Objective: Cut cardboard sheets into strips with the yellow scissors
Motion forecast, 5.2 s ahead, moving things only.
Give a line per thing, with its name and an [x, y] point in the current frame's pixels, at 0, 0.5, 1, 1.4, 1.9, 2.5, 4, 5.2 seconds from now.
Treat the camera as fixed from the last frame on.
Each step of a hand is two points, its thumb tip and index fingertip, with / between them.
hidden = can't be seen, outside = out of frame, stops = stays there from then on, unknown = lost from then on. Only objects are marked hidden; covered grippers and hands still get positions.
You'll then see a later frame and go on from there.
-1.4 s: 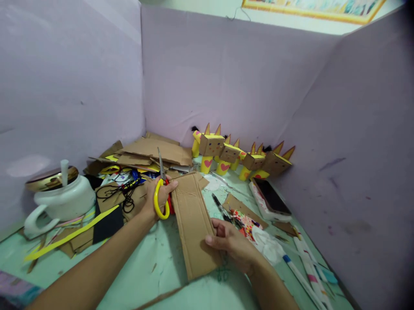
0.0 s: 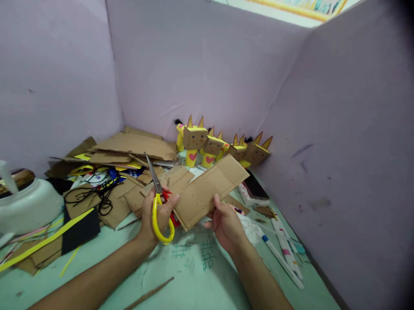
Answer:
yellow and red handled scissors: [160, 201] [171, 211] [162, 190] [149, 181] [151, 178] [166, 194] [176, 220] hidden
long rectangular cardboard strip: [208, 191] [209, 188] [214, 202] [211, 201] [208, 201] hidden hidden hidden
cardboard piece with torn corrugated edge: [169, 183] [169, 183] [169, 183] [169, 183] [169, 182] [205, 192] [214, 195] [242, 209]
left hand: [179, 195]/[168, 191] [189, 206]/[178, 201] [174, 190]/[167, 188] [149, 184]/[147, 178] [151, 184]/[151, 178] [177, 198]/[173, 191] [194, 212]/[191, 212] unknown
right hand: [212, 193]/[205, 194] [219, 188]/[207, 193] [222, 192]/[211, 198] [219, 195]/[212, 202] [217, 194]/[212, 207] [220, 192]/[210, 191] [212, 197]/[208, 194] [223, 192]/[209, 194]

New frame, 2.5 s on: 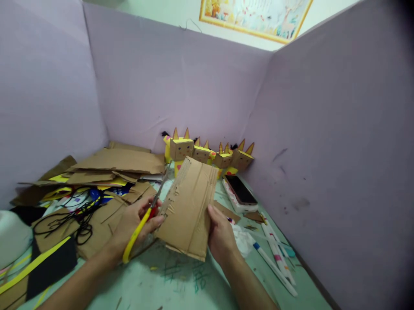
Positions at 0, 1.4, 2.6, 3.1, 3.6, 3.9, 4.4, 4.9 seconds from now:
yellow and red handled scissors: [149, 214] [162, 240] hidden [170, 230] [165, 230] [145, 222] [157, 230] [137, 228]
long rectangular cardboard strip: hidden hidden hidden hidden hidden [242, 240] [234, 227] [212, 226]
cardboard piece with torn corrugated edge: [188, 207] [198, 209] [223, 223] [215, 219] [209, 211] [260, 217] [236, 220] [182, 222]
left hand: [163, 215]/[159, 208] [181, 229]/[179, 228] unknown
right hand: [207, 204]/[197, 204] [199, 211]/[196, 207] [209, 204]/[196, 207] [207, 204]/[195, 204] [204, 215]/[200, 204] [242, 230]/[233, 233] [224, 225]/[219, 223] [183, 228]/[188, 209]

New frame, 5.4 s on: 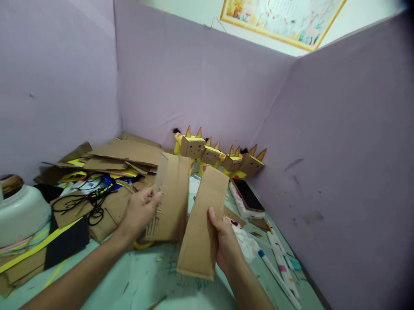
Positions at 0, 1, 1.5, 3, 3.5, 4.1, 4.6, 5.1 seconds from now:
long rectangular cardboard strip: [204, 224] [187, 223] [179, 209] [199, 234] [199, 234] [198, 239] [195, 240] [187, 224]
cardboard piece with torn corrugated edge: [169, 198] [174, 195] hidden hidden hidden hidden [191, 205] [180, 193]
left hand: [164, 193]/[162, 197] [187, 214]/[187, 206] [176, 203]/[177, 198] [191, 226]/[191, 223] [194, 229]/[192, 222] [195, 232]/[193, 225] [200, 245]/[197, 236] [195, 230]/[194, 221]
right hand: [210, 208]/[204, 205] [207, 211]/[190, 212] [195, 218]/[189, 237] [230, 202]/[210, 197] [226, 204]/[211, 203] [221, 205]/[212, 202] [218, 204]/[208, 202] [193, 227]/[191, 223]

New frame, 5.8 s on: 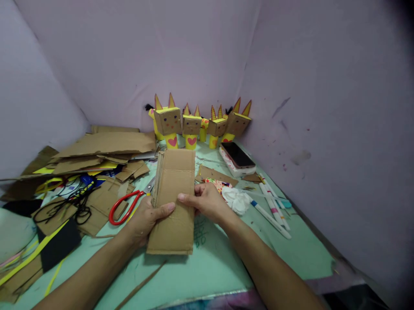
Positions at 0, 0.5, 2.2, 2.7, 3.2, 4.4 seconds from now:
long rectangular cardboard strip: [174, 201] [176, 210] [168, 201] [165, 195] hidden [193, 175]
cardboard piece with torn corrugated edge: [158, 177] [164, 175] hidden hidden hidden [182, 161]
left hand: [179, 206]/[180, 196] [179, 212]/[183, 202] [175, 203]/[182, 191] [169, 197]/[174, 192] unknown
right hand: [178, 197]/[182, 201] [191, 175]/[183, 178] [165, 224]/[180, 228] [159, 262]/[164, 243] [189, 204]/[178, 189] [194, 176]/[194, 169]

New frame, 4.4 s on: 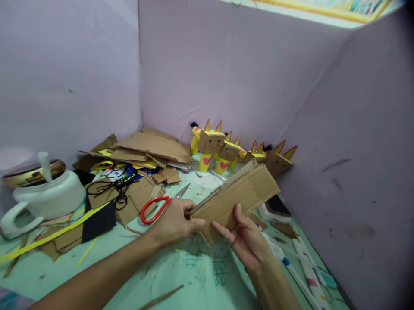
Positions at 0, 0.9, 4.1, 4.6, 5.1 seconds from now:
long rectangular cardboard strip: [234, 203] [229, 204] hidden [206, 238] [195, 210]

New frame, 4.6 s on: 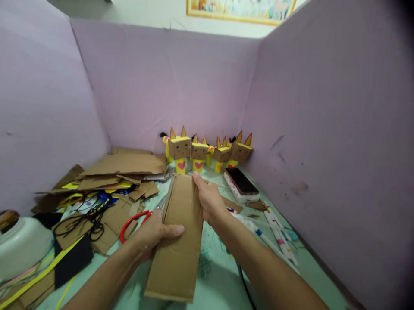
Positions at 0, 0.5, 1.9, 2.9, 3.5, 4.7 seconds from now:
yellow and red handled scissors: [139, 222] [139, 222] [139, 222] [145, 213] [157, 221] hidden
long rectangular cardboard strip: [178, 237] [167, 215] [176, 218] [218, 187] [234, 177] [228, 180]
cardboard piece with torn corrugated edge: hidden hidden [162, 190] [211, 172] [227, 162] [221, 167]
right hand: [192, 171]/[189, 182] [174, 215]/[179, 241] [176, 218]/[175, 214] [212, 190]/[216, 183] [223, 186]/[227, 177] [216, 191]/[220, 178]

